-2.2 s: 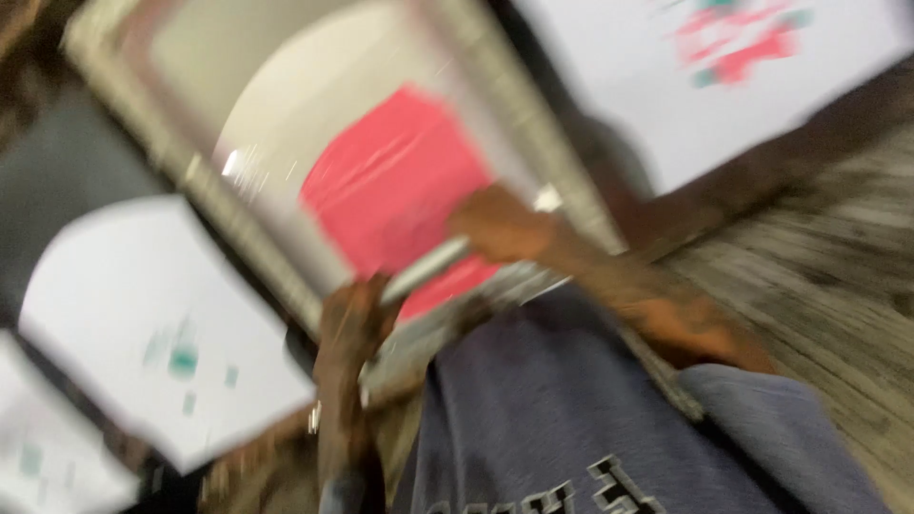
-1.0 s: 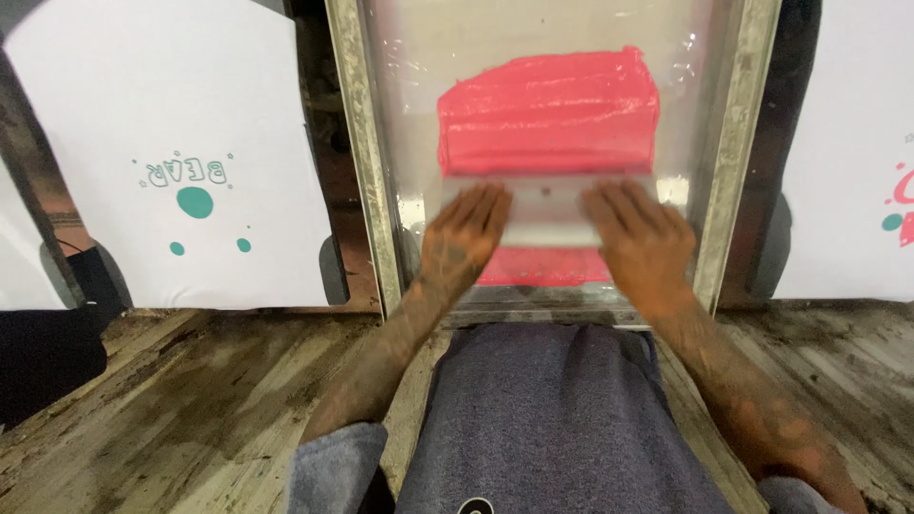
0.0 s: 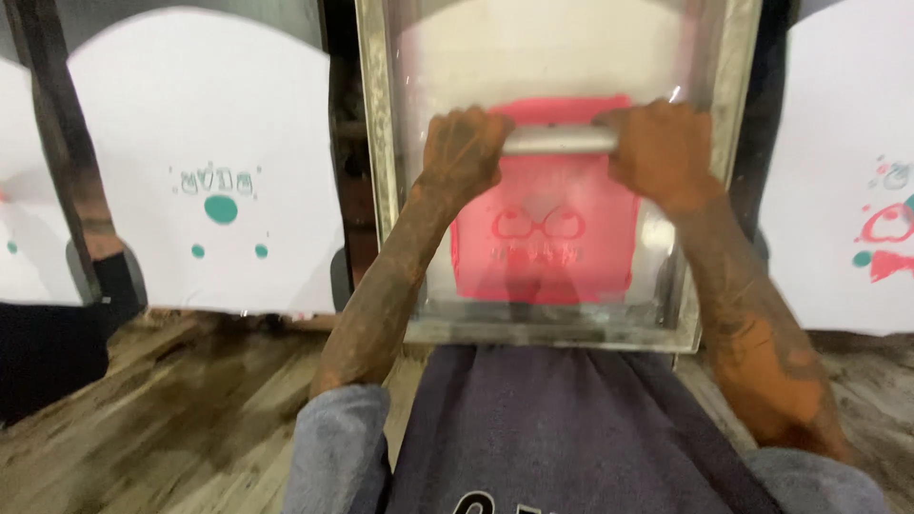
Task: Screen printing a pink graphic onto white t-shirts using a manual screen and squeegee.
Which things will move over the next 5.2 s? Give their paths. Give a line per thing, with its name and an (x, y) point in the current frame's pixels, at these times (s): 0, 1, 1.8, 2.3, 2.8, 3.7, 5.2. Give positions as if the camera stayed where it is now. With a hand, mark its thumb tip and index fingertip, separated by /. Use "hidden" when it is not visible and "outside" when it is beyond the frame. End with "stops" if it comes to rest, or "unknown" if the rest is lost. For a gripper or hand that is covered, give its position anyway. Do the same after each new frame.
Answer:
metal-framed printing screen with pink ink: (550, 131) (550, 131) (550, 131) (550, 131) (550, 131) (550, 131) (537, 248)
aluminium squeegee: (554, 137) (545, 145) (551, 280) (544, 162) (538, 292) (530, 375) (473, 502)
left hand: (480, 158)/(496, 142) (481, 172)/(484, 153) (486, 274)/(492, 276) (478, 169)/(486, 157) (486, 290)/(490, 295) (485, 369)/(495, 356) (295, 446)/(314, 418)
right hand: (623, 160)/(602, 130) (604, 163)/(616, 147) (603, 298)/(597, 275) (601, 167)/(587, 160) (586, 318)/(582, 294) (578, 394)/(562, 369) (648, 452)/(658, 443)

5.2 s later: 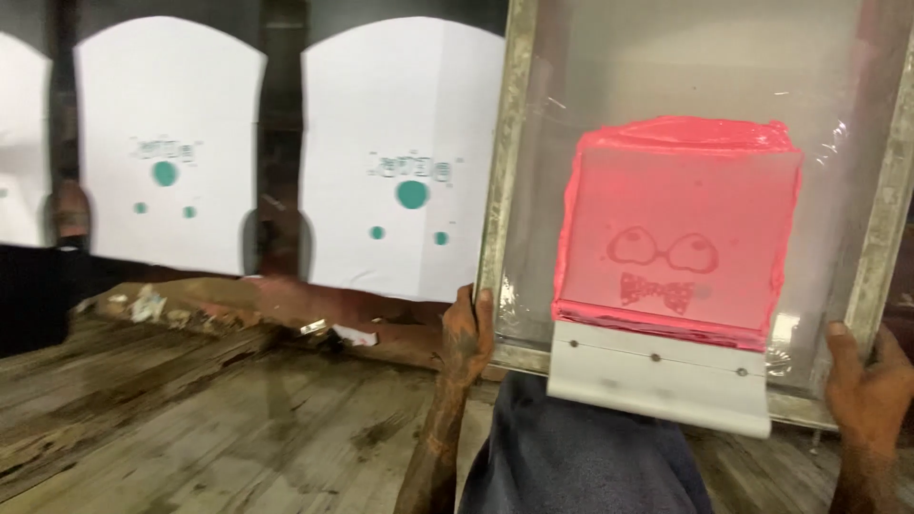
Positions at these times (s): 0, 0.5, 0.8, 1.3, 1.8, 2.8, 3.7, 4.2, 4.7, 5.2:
metal-framed printing screen with pink ink: (697, 160) (597, 185) (576, 142) (545, 135) (550, 135) (561, 150) (594, 160) stops
aluminium squeegee: (657, 377) (619, 369) (643, 339) (601, 325) (613, 330) (603, 275) (623, 242) (616, 298) (624, 259) (630, 247)
left hand: (486, 296)/(486, 291) (467, 300)/(474, 308) (497, 280)/(508, 285) (459, 270)/(458, 285) (480, 236)/(475, 244) (466, 222)/(447, 222) (559, 239)/(569, 239) (565, 284)/(568, 283) (534, 263)/(565, 244) (547, 249)/(562, 232)
right hand: (842, 331)/(845, 332) (792, 316)/(826, 307) (796, 291)/(809, 282) (769, 268)/(765, 255) (778, 263)/(772, 246) (668, 297)/(661, 270) (678, 282)/(663, 248) (672, 322)/(655, 293) (674, 272)/(669, 253) (682, 254)/(681, 240)

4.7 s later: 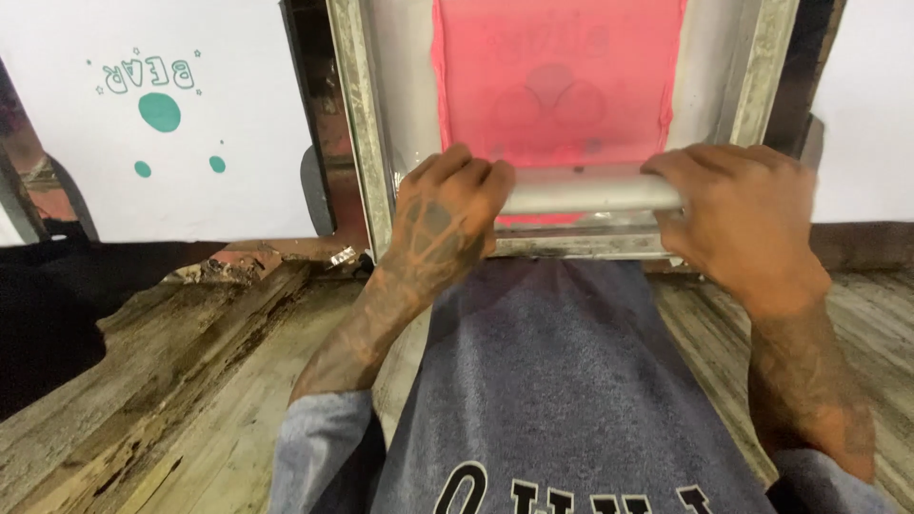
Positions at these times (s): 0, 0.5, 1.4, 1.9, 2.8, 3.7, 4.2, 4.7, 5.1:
aluminium squeegee: (578, 190) (587, 170) (569, 197) (565, 198) (562, 44) outside (562, 67) outside outside
left hand: (457, 207)/(494, 179) (475, 182)/(489, 161) (474, 197)/(493, 167) (484, 217)/(497, 175) (453, 60)/(485, 34) outside (473, 83)/(490, 67) (462, 30)/(472, 3) outside
right hand: (646, 199)/(641, 173) (659, 172)/(659, 151) (642, 202)/(640, 184) (617, 219)/(627, 194) (656, 26)/(637, 39) outside (626, 100)/(622, 52) (653, 17)/outside outside

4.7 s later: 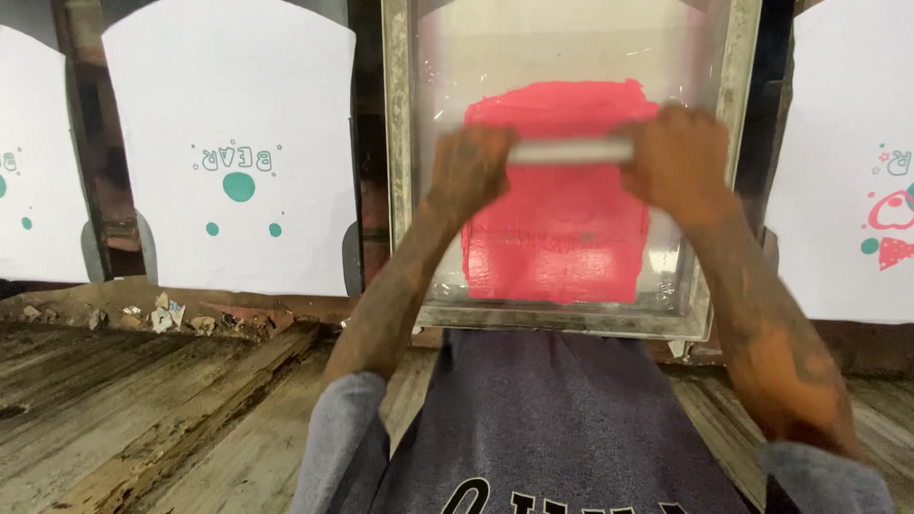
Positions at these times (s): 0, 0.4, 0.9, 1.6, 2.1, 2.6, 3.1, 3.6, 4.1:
metal-framed printing screen with pink ink: (563, 121) (563, 121) (563, 121) (563, 121) (563, 121) (563, 121) (563, 121) (563, 121) (537, 166)
aluminium squeegee: (568, 150) (560, 146) (552, 267) (558, 123) (551, 283) (552, 320) (548, 374) (546, 378) (534, 368)
left hand: (494, 166)/(503, 152) (487, 143)/(502, 140) (496, 270)/(502, 268) (486, 126)/(500, 124) (491, 278)/(501, 273) (496, 319)/(509, 303) (502, 364)/(509, 359) (442, 361)/(429, 330) (375, 311)/(387, 297)
right hand: (626, 170)/(621, 143) (612, 148)/(607, 148) (598, 300)/(591, 267) (611, 129)/(598, 117) (595, 304)/(592, 280) (604, 339)/(591, 310) (599, 378)/(586, 364) (640, 375)/(674, 345) (660, 304)/(672, 305)

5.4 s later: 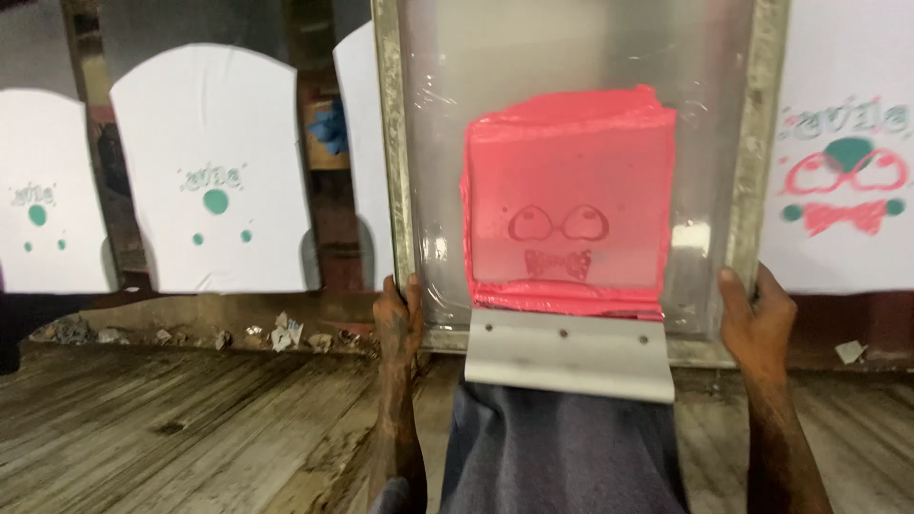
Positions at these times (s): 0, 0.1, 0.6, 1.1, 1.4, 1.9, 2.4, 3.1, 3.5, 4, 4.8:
metal-framed printing screen with pink ink: (574, 136) (566, 142) (528, 107) (551, 111) (546, 95) (575, 108) (572, 126) stops
aluminium squeegee: (567, 353) (565, 359) (542, 323) (549, 327) (560, 319) (538, 279) (559, 262) (583, 332) (580, 330) (578, 189) (581, 165)
left hand: (413, 286)/(403, 286) (413, 283)/(406, 293) (394, 264)/(389, 282) (393, 243)/(395, 272) (392, 229)/(392, 260) (405, 226)/(390, 229) (501, 284)/(516, 246) (527, 330)/(533, 325) (529, 326)/(531, 321) (514, 204)/(529, 190) (508, 172)/(526, 162)
right hand: (729, 274)/(732, 266) (724, 275)/(720, 275) (698, 243)/(699, 220) (692, 240)/(697, 222) (642, 283)/(663, 228) (600, 306)/(580, 275) (617, 282)/(605, 268) (648, 353)/(626, 321) (633, 332)/(623, 320) (642, 206)/(619, 176) (645, 178)/(614, 155)

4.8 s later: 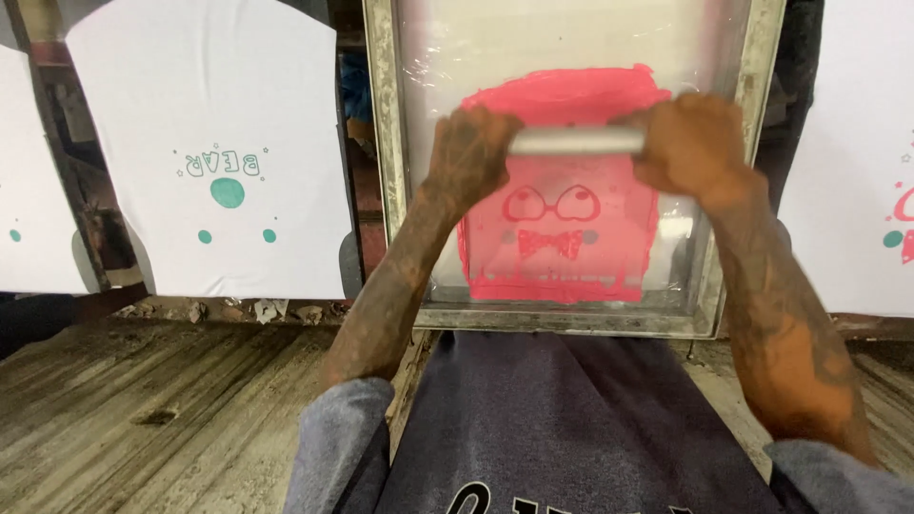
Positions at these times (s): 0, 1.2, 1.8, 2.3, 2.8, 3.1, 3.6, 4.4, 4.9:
metal-framed printing screen with pink ink: (564, 111) (564, 111) (564, 111) (564, 111) (564, 111) (564, 111) (564, 111) (613, 122) (525, 101)
aluminium squeegee: (571, 140) (569, 223) (587, 222) (575, 204) (564, 268) (559, 238) (562, 240) (597, 319) (538, 291)
left hand: (489, 142)/(509, 132) (491, 219)/(510, 215) (491, 223)/(522, 213) (484, 198)/(510, 193) (495, 272)/(509, 249) (497, 243)/(510, 223) (518, 277)/(514, 240) (430, 246)/(432, 254) (370, 221)/(378, 227)
right hand: (640, 158)/(609, 129) (641, 239)/(610, 208) (672, 249)/(624, 209) (652, 223)/(616, 184) (625, 294)/(604, 248) (624, 260)/(605, 220) (604, 280)/(611, 232) (765, 241)/(812, 205) (707, 207)/(717, 210)

